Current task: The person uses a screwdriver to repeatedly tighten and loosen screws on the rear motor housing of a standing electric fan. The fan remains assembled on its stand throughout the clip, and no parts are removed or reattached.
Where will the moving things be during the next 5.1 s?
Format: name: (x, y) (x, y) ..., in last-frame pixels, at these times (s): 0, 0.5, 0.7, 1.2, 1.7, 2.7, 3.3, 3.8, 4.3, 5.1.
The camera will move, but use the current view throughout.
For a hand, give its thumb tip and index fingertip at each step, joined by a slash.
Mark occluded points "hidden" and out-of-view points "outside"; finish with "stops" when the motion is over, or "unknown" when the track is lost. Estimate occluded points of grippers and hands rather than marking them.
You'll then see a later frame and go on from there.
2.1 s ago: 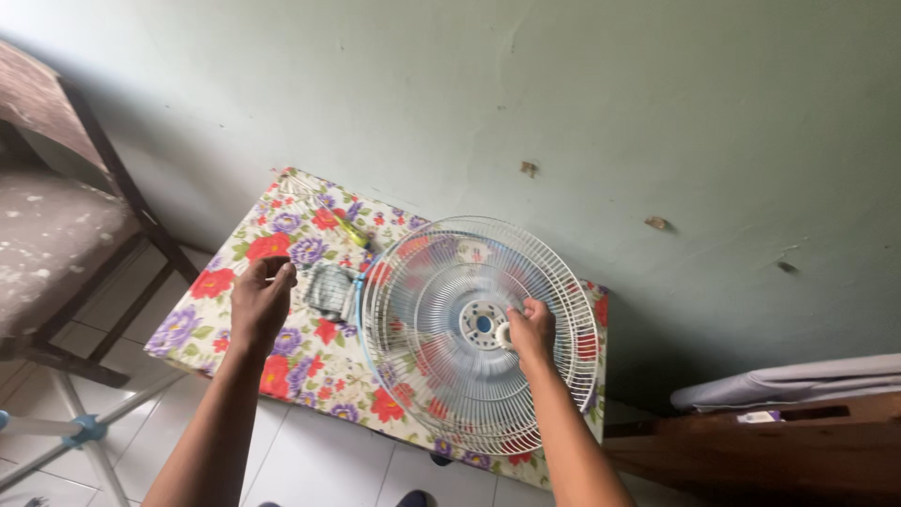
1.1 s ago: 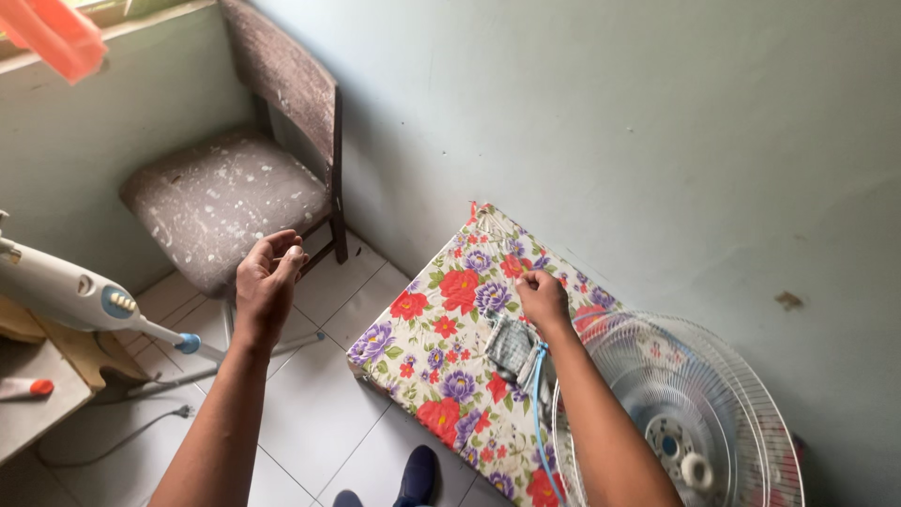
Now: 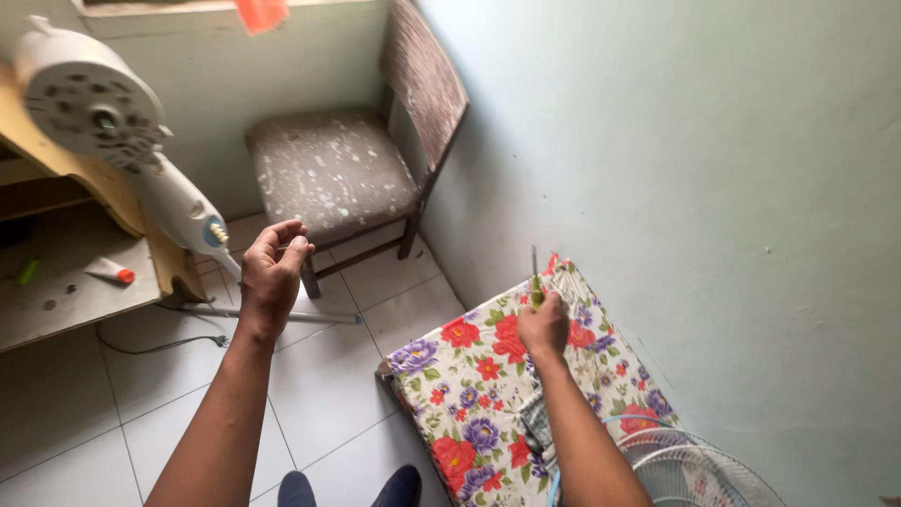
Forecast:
yellow-green handled screwdriver: (536, 287) (264, 206) (178, 178) (127, 155) (137, 160) (125, 153) (120, 146) (130, 150) (124, 144) (118, 128)
left hand: (301, 239)/(301, 223) (85, 224)/(93, 204) (18, 211)/(25, 189) (17, 150)/(13, 130) (91, 140)/(75, 93) (95, 128)/(69, 90) (94, 128)/(71, 91) (94, 128)/(67, 93) (85, 136)/(56, 95) (67, 127)/(50, 114)
right hand: (531, 307)/(541, 301) (266, 228)/(276, 215) (183, 198)/(198, 186) (127, 170)/(150, 166) (135, 173)/(151, 176) (141, 162)/(141, 175) (137, 151)/(135, 174) (147, 159)/(167, 191) (135, 149)/(156, 162) (146, 121)/(161, 144)

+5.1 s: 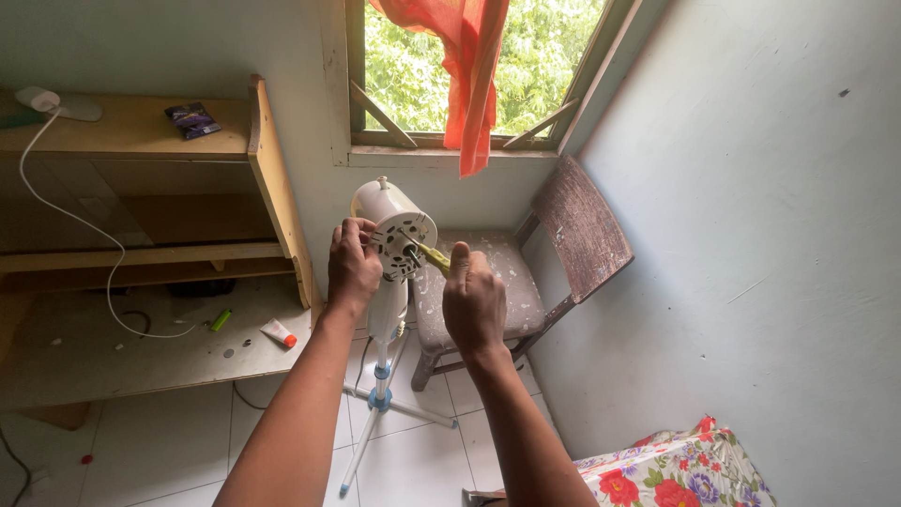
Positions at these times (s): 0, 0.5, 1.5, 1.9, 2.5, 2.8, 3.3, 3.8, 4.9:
left hand: (374, 237)/(368, 227) (372, 241)/(367, 230) (404, 234)/(412, 253) (404, 235)/(412, 241) (397, 225)/(393, 236) stops
right hand: (457, 256)/(453, 271) (443, 257)/(454, 250) (430, 276)/(446, 261) (428, 281)/(444, 274) (428, 269)/(442, 260) (434, 255)/(442, 256) (447, 253)/(450, 251) (438, 263)/(446, 248) (443, 279)/(447, 256)

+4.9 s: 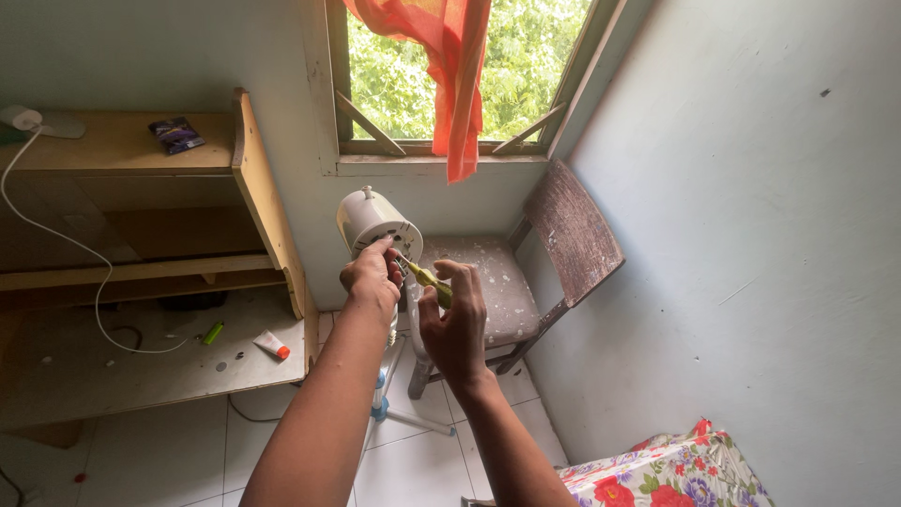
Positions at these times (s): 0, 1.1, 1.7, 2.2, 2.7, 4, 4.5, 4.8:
yellow-green handled screwdriver: (425, 277) (490, 288) (662, 436) outside outside (603, 396) (427, 317) (420, 310)
small metal screw: hidden (417, 257) (633, 395) hidden hidden hidden hidden hidden
left hand: (389, 235)/(383, 247) (418, 265)/(419, 266) (632, 396)/(626, 398) outside outside (491, 344)/(485, 319) (350, 311)/(345, 293) (372, 297)/(373, 302)
right hand: (434, 288)/(439, 266) (520, 298)/(501, 297) (653, 447)/(648, 432) outside outside (591, 412)/(588, 403) (420, 333)/(422, 331) (416, 326)/(416, 326)

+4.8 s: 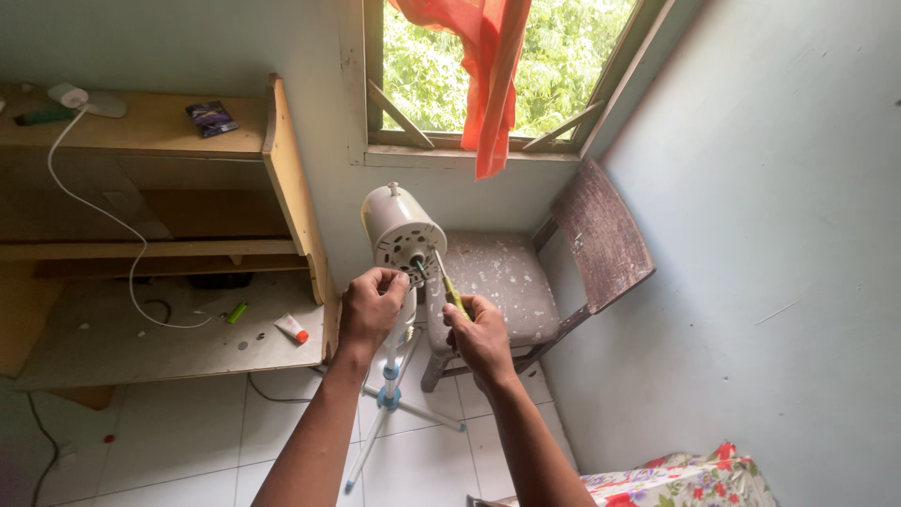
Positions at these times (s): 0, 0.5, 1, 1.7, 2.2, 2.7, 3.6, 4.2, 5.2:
yellow-green handled screwdriver: (450, 290) (445, 289) (436, 273) (453, 278) (451, 278) (456, 272) (461, 280) stops
left hand: (403, 273)/(403, 278) (415, 265)/(424, 279) (417, 266)/(426, 282) (428, 258)/(443, 272) (440, 258)/(451, 265) stops
right hand: (446, 306)/(445, 306) (446, 302)/(437, 309) (438, 285)/(427, 301) (453, 290)/(455, 271) (468, 281)/(462, 304) (467, 276)/(473, 277) (463, 279)/(476, 274) (463, 280)/(470, 275) (458, 287)/(467, 278)

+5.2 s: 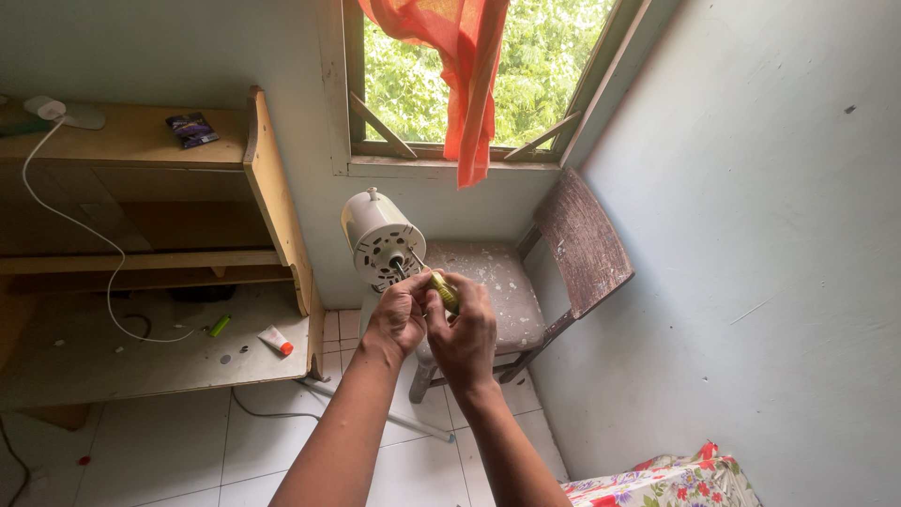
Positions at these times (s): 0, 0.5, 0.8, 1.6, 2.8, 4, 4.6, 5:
yellow-green handled screwdriver: (439, 283) (434, 278) (433, 278) (445, 297) (424, 242) stops
left hand: (424, 267)/(433, 268) (421, 274)/(433, 275) (420, 271)/(431, 272) (433, 287)/(444, 279) (398, 272)/(401, 279) (403, 275)/(404, 282) stops
right hand: (437, 287)/(446, 279) (445, 285)/(448, 289) (438, 283)/(451, 282) (441, 307)/(451, 307) (414, 250)/(415, 257) (412, 249)/(415, 261) (413, 248)/(415, 256) (419, 253)/(419, 259)

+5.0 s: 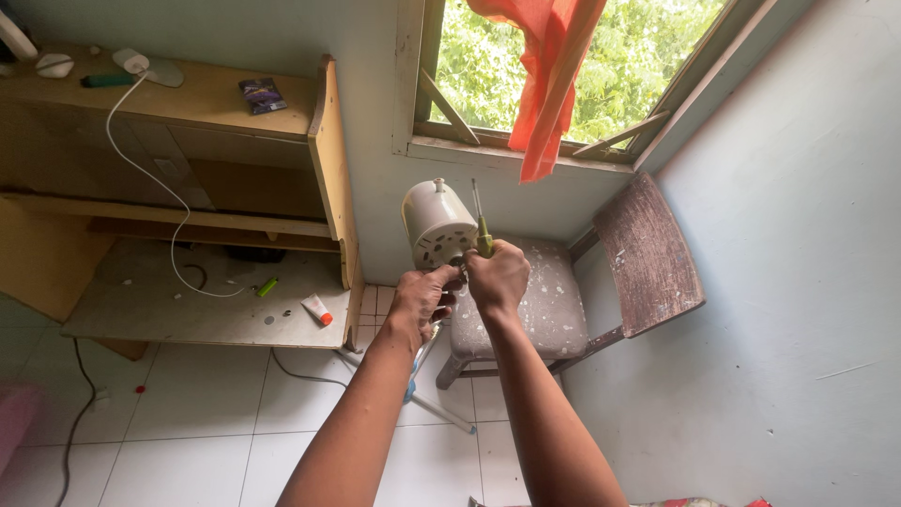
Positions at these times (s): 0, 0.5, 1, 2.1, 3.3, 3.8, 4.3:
yellow-green handled screwdriver: (484, 235) (484, 243) (486, 239) (594, 300) outside outside outside
left hand: (459, 270)/(456, 278) (455, 270)/(457, 277) (453, 271)/(456, 277) (445, 273)/(458, 278) outside outside (640, 422)/(641, 419)
right hand: (473, 249)/(472, 255) (469, 244)/(470, 263) (469, 250)/(469, 263) (572, 304)/(566, 309) outside outside outside

